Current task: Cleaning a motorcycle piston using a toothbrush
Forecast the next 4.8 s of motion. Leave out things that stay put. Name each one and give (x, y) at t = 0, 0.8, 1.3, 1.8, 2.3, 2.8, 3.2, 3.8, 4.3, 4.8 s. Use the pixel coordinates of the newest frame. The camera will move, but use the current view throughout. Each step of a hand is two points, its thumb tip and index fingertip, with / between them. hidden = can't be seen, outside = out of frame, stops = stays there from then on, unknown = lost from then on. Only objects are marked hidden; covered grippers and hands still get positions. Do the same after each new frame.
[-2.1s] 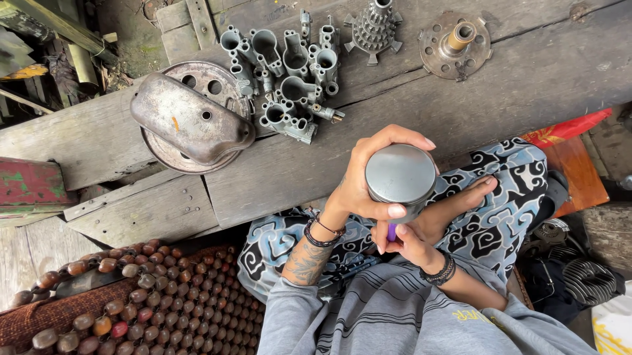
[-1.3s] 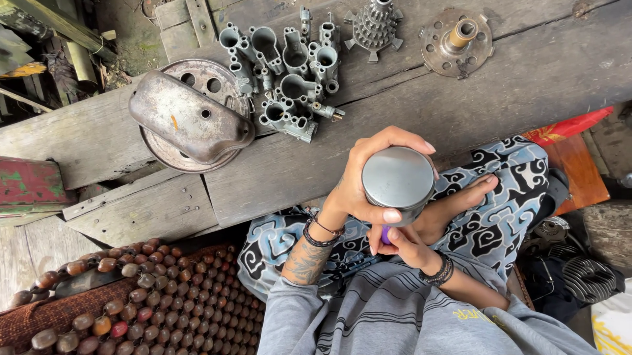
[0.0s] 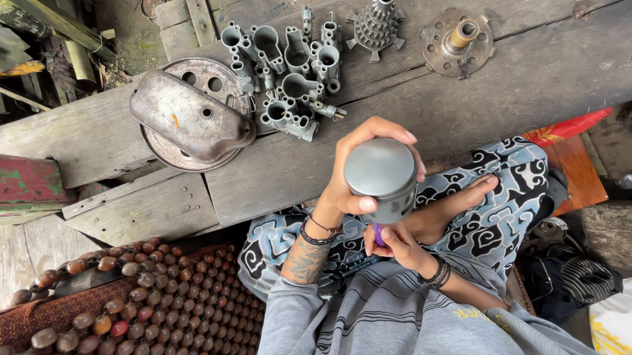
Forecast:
silver metal piston: (382, 177) (387, 178) (390, 178) (396, 177) (386, 177) (384, 171) (387, 171) (376, 160) (383, 156) (395, 162)
purple toothbrush: (378, 234) (378, 234) (379, 231) (389, 230) (385, 233) (389, 230) (392, 227) (392, 233) (481, 176) (467, 151)
left hand: (373, 212)/(412, 142) (385, 218)/(420, 146) (392, 217)/(422, 145) (399, 218)/(424, 146) (385, 216)/(417, 144) (382, 205)/(409, 137) (387, 207)/(416, 138) (371, 184)/(396, 119) (379, 153)/(402, 105) (387, 164)/(415, 114)
right hand: (383, 226)/(366, 252) (383, 228)/(366, 255) (384, 224)/(364, 248) (393, 221)/(371, 243) (388, 232)/(371, 252) (389, 217)/(374, 227) (397, 221)/(380, 251) (399, 236)/(384, 241) (492, 160)/(455, 153) (469, 137)/(472, 142)

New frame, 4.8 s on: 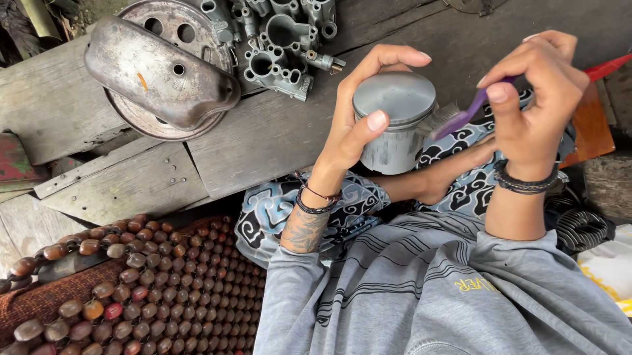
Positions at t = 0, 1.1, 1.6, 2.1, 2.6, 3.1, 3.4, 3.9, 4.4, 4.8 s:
silver metal piston: (394, 120) (433, 129) (442, 138) (434, 139) (443, 137) (437, 106) (439, 101) (437, 114) (414, 122) (407, 112)
purple toothbrush: (476, 104) (518, 112) (513, 108) (493, 114) (513, 111) (504, 72) (506, 67) (499, 74) (469, 94) (459, 148)
left hand: (386, 122)/(418, 61) (426, 179)/(450, 75) (412, 185)/(428, 91) (412, 180)/(412, 80) (420, 184)/(423, 88) (412, 150)/(421, 69) (408, 147)/(425, 67) (425, 150)/(429, 78) (423, 156)/(410, 88) (421, 145)/(416, 69)
right hand: (480, 87)/(481, 93) (457, 178)/(465, 110) (483, 171)/(457, 113) (472, 179)/(435, 116) (480, 175)/(472, 126) (470, 131)/(448, 71) (477, 123)/(448, 68) (472, 141)/(444, 78) (459, 148)/(421, 85) (463, 153)/(431, 159)

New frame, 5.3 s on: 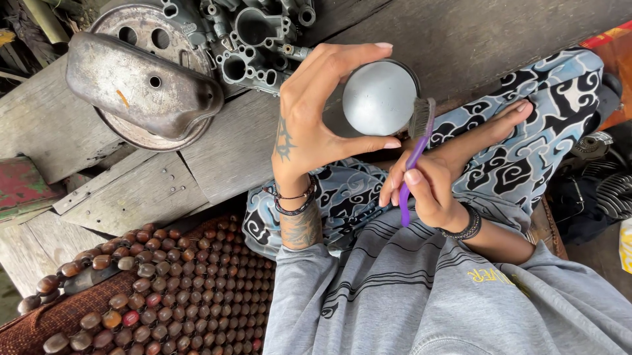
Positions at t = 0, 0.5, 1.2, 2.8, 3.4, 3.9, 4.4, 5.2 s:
silver metal piston: (381, 98) (377, 101) (394, 118) (447, 28) (442, 28) (445, 31) (369, 125) (338, 77)
purple toothbrush: (415, 158) (406, 163) (453, 106) outside outside outside outside (362, 18)
left hand: (406, 139)/(384, 54) (408, 139)/(364, 35) (407, 163)/(376, 47) (366, 322)/(365, 301) (358, 281)/(363, 265) (414, 179)/(362, 80) (403, 142)/(383, 73) (349, 95)/(336, 38)
right hand: (408, 169)/(397, 183) (391, 176)/(387, 188) (446, 149)/(426, 108) (506, 46)/(437, 16) (504, 45)/(429, 17) (522, 37)/(448, 28) outside (342, 2)/outside

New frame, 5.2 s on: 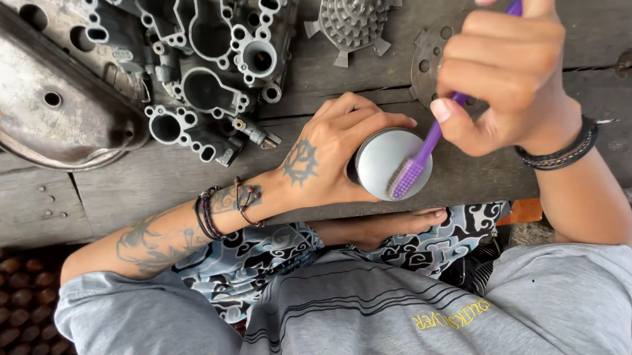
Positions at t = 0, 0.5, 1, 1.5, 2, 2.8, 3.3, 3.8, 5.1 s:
silver metal piston: (392, 165) (391, 154) (389, 147) (404, 152) (406, 157) stops
purple toothbrush: (446, 116) (442, 110) (455, 95) (485, 123) (472, 125) (471, 127) (466, 137) (460, 148) (455, 114)
left hand: (394, 187)/(409, 125) (400, 193)/(401, 112) (399, 187)/(386, 97) (414, 194)/(411, 141) (419, 197)/(411, 125) (416, 195)/(417, 130) (424, 198)/(415, 123) (414, 189)/(418, 125) (415, 191)/(415, 123)
right hand: (435, 92)/(464, 98) (434, 82)/(463, 83) (448, 76)/(467, 71) (470, 99)/(479, 93) (467, 99)/(482, 92) (463, 107)/(474, 94) unknown

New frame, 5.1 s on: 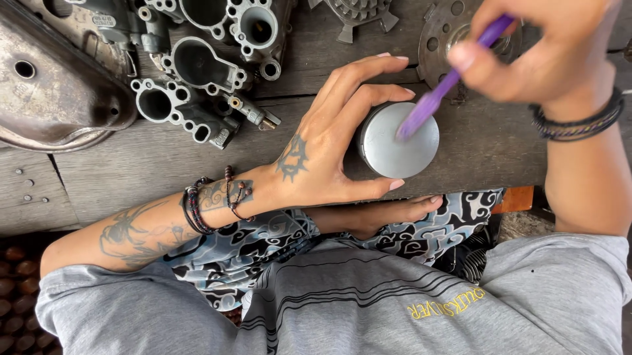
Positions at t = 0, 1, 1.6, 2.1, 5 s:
purple toothbrush: (452, 78) (440, 73) (442, 68) (420, 104) (445, 57)
left hand: (400, 181)/(409, 97) (399, 180)/(408, 97) (397, 179)/(408, 96) (398, 179)/(410, 95) (399, 180)/(406, 80)
right hand: (437, 58)/(474, 57) (429, 52)/(466, 44) (426, 53)/(470, 41) (408, 76)/(454, 61) outside/(482, 17)

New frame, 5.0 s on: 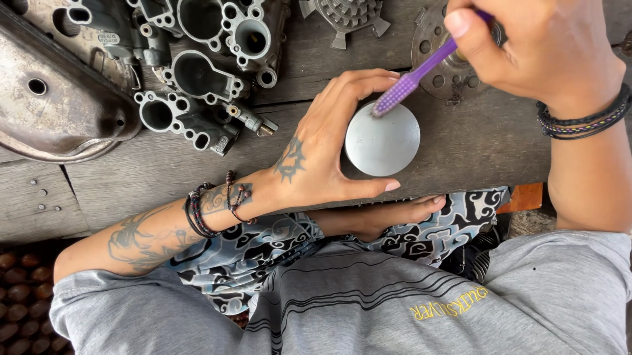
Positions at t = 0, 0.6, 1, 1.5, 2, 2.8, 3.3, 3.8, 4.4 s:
purple toothbrush: (434, 61) (433, 84) (444, 68) (439, 100) (447, 72) (442, 105) (445, 88) (446, 85) (450, 89)
left hand: (393, 182)/(393, 85) (392, 177)/(402, 99) (388, 174)/(396, 92) (393, 178)/(397, 83) (391, 176)/(397, 96) (394, 183)/(395, 99) (394, 183)/(397, 99) (390, 177)/(397, 100) (390, 178)/(395, 94)
right hand: (460, 6)/(467, 22) (441, 48)/(466, 58) (447, 42)/(468, 40) (443, 77)/(467, 75) (445, 49)/(467, 48) (442, 94)/(468, 87) (441, 78)/(465, 67) (444, 74)/(464, 63) (445, 80)/(467, 71)

